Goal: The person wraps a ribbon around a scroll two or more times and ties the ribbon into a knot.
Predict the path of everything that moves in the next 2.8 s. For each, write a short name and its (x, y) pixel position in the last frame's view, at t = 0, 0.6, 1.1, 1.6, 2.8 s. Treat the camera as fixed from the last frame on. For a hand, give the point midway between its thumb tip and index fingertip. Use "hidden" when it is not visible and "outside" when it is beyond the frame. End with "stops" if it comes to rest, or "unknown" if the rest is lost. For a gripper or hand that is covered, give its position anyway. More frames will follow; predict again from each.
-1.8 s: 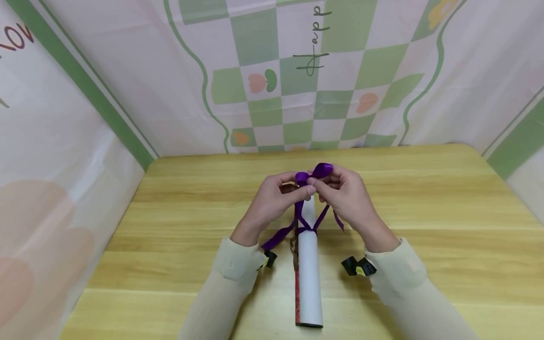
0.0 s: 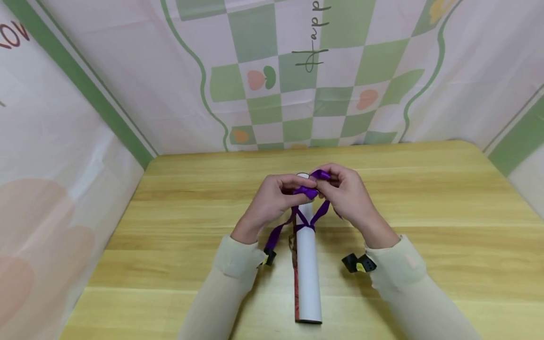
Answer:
purple satin ribbon: (308, 198) (305, 197) (309, 204) (309, 215) hidden
left hand: (325, 190) (307, 186) (297, 215) (294, 230) unknown
right hand: (324, 178) (330, 175) (357, 173) (371, 196) unknown

